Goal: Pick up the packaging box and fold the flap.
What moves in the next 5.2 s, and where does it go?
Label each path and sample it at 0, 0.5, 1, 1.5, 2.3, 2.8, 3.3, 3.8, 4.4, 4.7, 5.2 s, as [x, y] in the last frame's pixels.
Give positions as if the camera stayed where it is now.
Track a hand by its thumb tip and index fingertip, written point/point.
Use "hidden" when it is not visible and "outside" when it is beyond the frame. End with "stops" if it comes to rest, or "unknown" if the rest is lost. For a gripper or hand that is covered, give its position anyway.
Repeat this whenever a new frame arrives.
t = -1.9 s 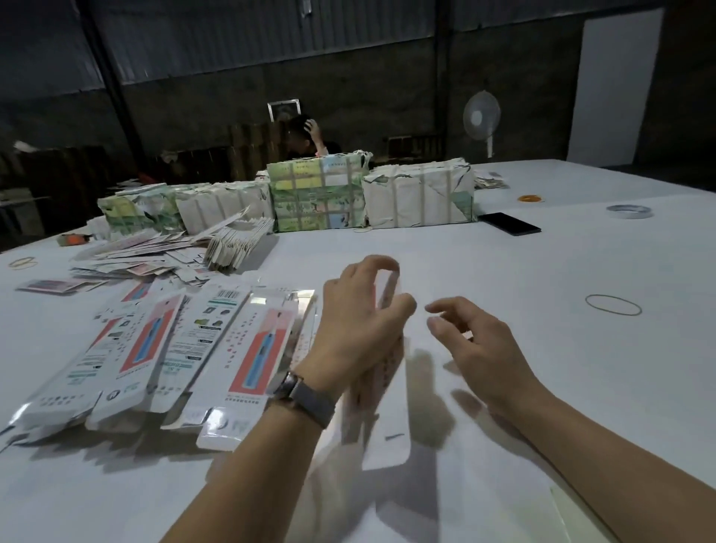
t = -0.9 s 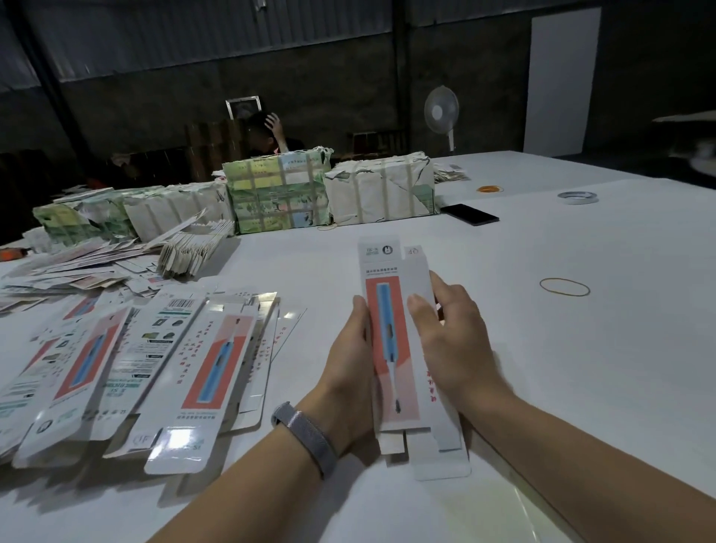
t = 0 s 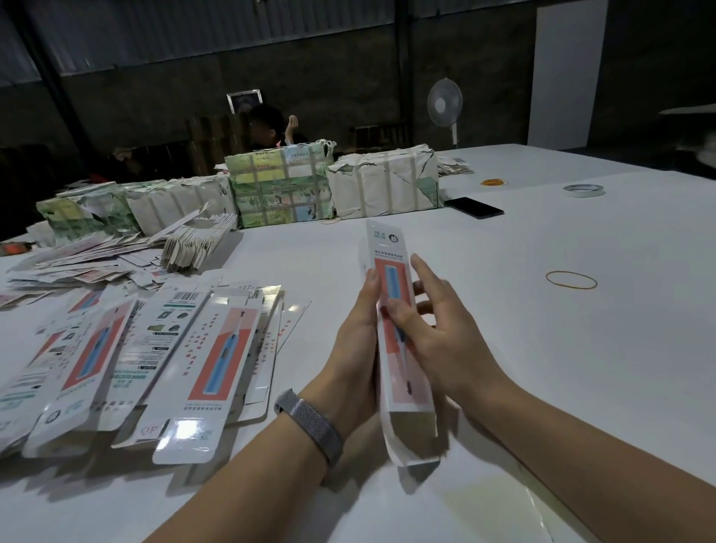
white and red toothbrush box: [398, 341] [382, 333] [392, 312] [385, 330] [416, 369] [421, 374] [428, 382] [431, 389] [431, 395] stops
left hand: [381, 272]/[405, 270] [373, 275]/[372, 270] [375, 270]/[379, 262] [355, 268]/[375, 264] [396, 283]/[385, 253] [395, 288]/[401, 271] [402, 293]/[398, 272] [409, 291]/[418, 272] [420, 302]/[429, 277] [419, 302]/[421, 270] [423, 302]/[429, 273]
right hand: [394, 289]/[405, 246] [369, 339]/[380, 274] [406, 295]/[392, 251] [394, 309]/[381, 277] [420, 278]/[418, 260] [420, 281]/[416, 278] [427, 279]/[437, 252] [426, 270]/[430, 281] [424, 284]/[422, 293] [431, 282]/[427, 291] [439, 278]/[428, 285]

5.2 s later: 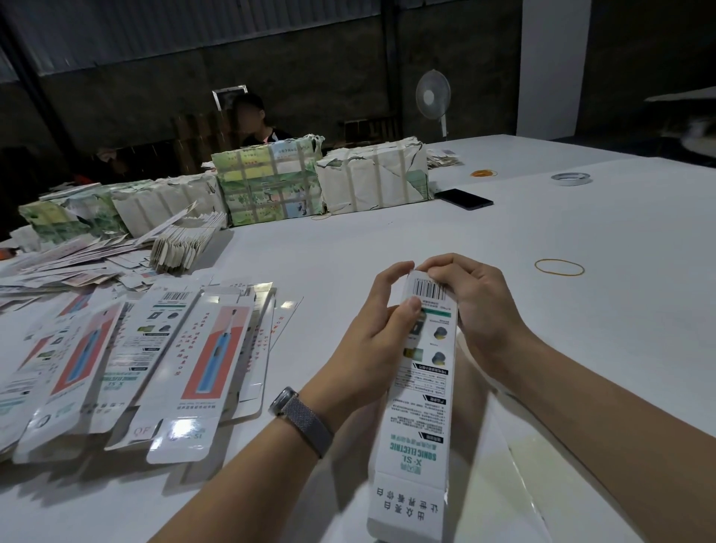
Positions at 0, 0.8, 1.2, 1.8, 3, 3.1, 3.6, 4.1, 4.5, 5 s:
white and red toothbrush box: [421, 387] [404, 379] [413, 376] [405, 370] outside outside outside hidden hidden hidden
white and red toothbrush box: [200, 367] [200, 367] [200, 367] [200, 367] [200, 367] [200, 367] [200, 367] [200, 367] [185, 359] [377, 271]
left hand: [413, 293]/[418, 264] [396, 288]/[399, 259] [392, 283]/[397, 265] [380, 279]/[384, 261] [405, 292]/[415, 275] [401, 294]/[410, 281] [402, 323]/[416, 317] [268, 327]/[263, 301] [266, 326]/[269, 303] [359, 258]/[354, 178]
right hand: [429, 270]/[418, 277] [421, 264]/[429, 275] [418, 266]/[426, 273] [403, 274]/[405, 259] outside outside [462, 271]/[457, 260] [390, 328]/[372, 323] [386, 334]/[368, 326] [391, 280]/[377, 259]

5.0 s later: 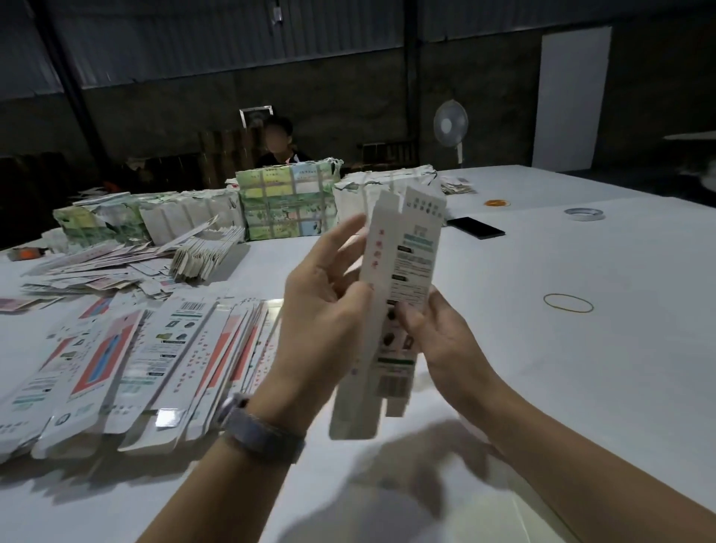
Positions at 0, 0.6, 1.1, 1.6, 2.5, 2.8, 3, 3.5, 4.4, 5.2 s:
white and red toothbrush box: [388, 308] [389, 359] [391, 359] [384, 355] [409, 378] [407, 387] [410, 393] [417, 393] [418, 410] [421, 416]
left hand: [371, 284]/[371, 210] [368, 284]/[427, 300] [396, 289]/[387, 290] [360, 283]/[364, 264] [391, 299]/[388, 276] [393, 310]/[394, 281] [398, 312]/[399, 286] [401, 310]/[397, 284] [412, 320]/[418, 296] [427, 334]/[425, 292]
right hand: [399, 306]/[387, 285] [396, 309]/[410, 269] [396, 315]/[400, 270] [399, 325]/[408, 268] [419, 295]/[409, 268] [422, 300]/[402, 288] [428, 297]/[410, 294] [431, 294]/[421, 281] [423, 298]/[417, 304] [440, 299]/[427, 305]

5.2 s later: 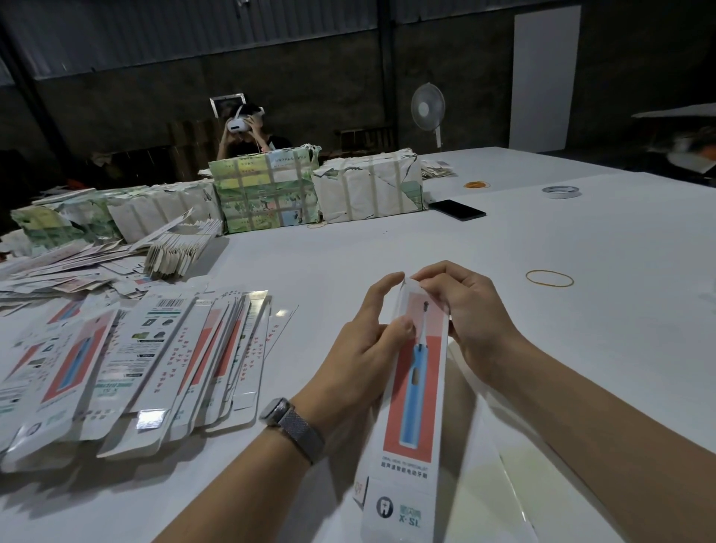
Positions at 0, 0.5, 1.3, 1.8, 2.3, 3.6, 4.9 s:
white and red toothbrush box: [413, 397] [405, 385] [407, 346] [647, 274] outside hidden hidden
white and red toothbrush box: hidden hidden hidden hidden hidden [181, 352] [382, 337]
left hand: [414, 316]/[411, 274] [392, 296]/[389, 273] [373, 282]/[351, 261] [386, 297]/[388, 282] [375, 339]/[374, 336] [244, 328]/[245, 290] [354, 278]/[409, 288]
right hand: [426, 280]/[413, 287] [417, 278]/[409, 274] [371, 312]/[381, 257] [615, 285]/[605, 242] outside [396, 335]/[376, 333] [378, 304]/[379, 269]

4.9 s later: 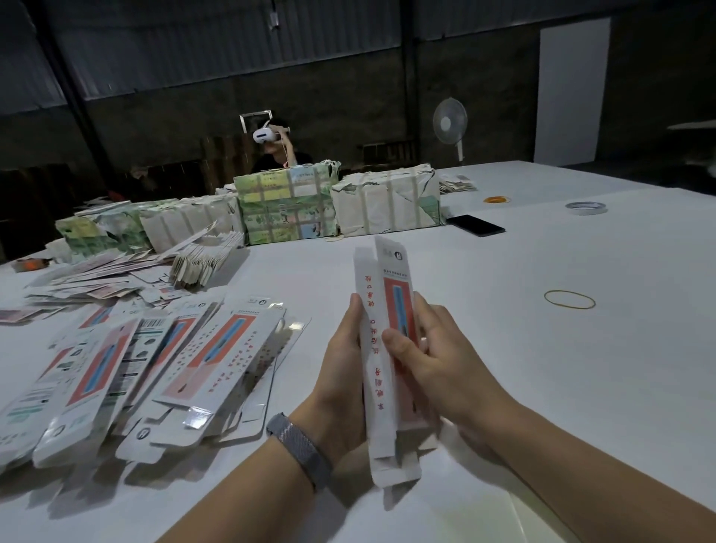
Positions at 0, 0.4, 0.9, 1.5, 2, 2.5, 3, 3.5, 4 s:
white and red toothbrush box: [389, 356] [391, 343] [398, 353] [402, 386] [403, 397] [407, 402] [409, 413] stops
left hand: [362, 297]/[418, 307] [382, 289]/[367, 265] [386, 305]/[360, 259] [387, 307]/[390, 275] [391, 316]/[397, 286] [394, 316]/[393, 288] [409, 326]/[417, 296] [413, 330]/[422, 299] [416, 335]/[419, 292]
right hand: [385, 324]/[389, 287] [382, 333]/[390, 277] [404, 329]/[418, 265] [423, 307]/[413, 275] [427, 319]/[406, 296] [428, 311]/[432, 287] [425, 292]/[425, 304] [423, 307]/[420, 311] [432, 302]/[425, 307]

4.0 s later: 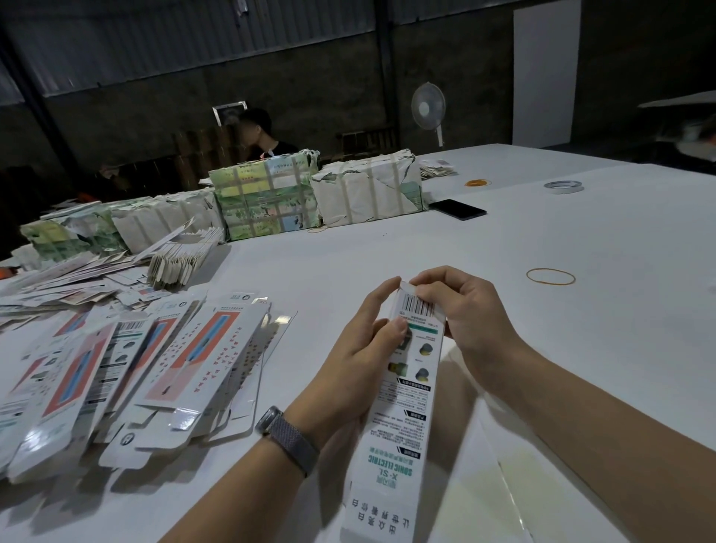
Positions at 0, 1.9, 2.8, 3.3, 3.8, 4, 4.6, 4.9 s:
white and red toothbrush box: [403, 397] [403, 308] outside hidden hidden hidden hidden hidden
white and red toothbrush box: [205, 350] [205, 350] [205, 350] [205, 350] [205, 350] [207, 349] [377, 332] [381, 352]
left hand: [402, 319]/[403, 276] [356, 276]/[335, 256] [394, 338]/[400, 330] [365, 332]/[380, 317] [272, 336]/[260, 311] [262, 305]/[283, 248] [330, 277]/[394, 277] [351, 286]/[402, 291]
right hand: [416, 285]/[410, 291] [377, 322]/[388, 255] outside [382, 321]/[372, 304] [387, 331]/[369, 321] [384, 327]/[370, 314] [379, 303]/[376, 270] [381, 299]/[373, 276]

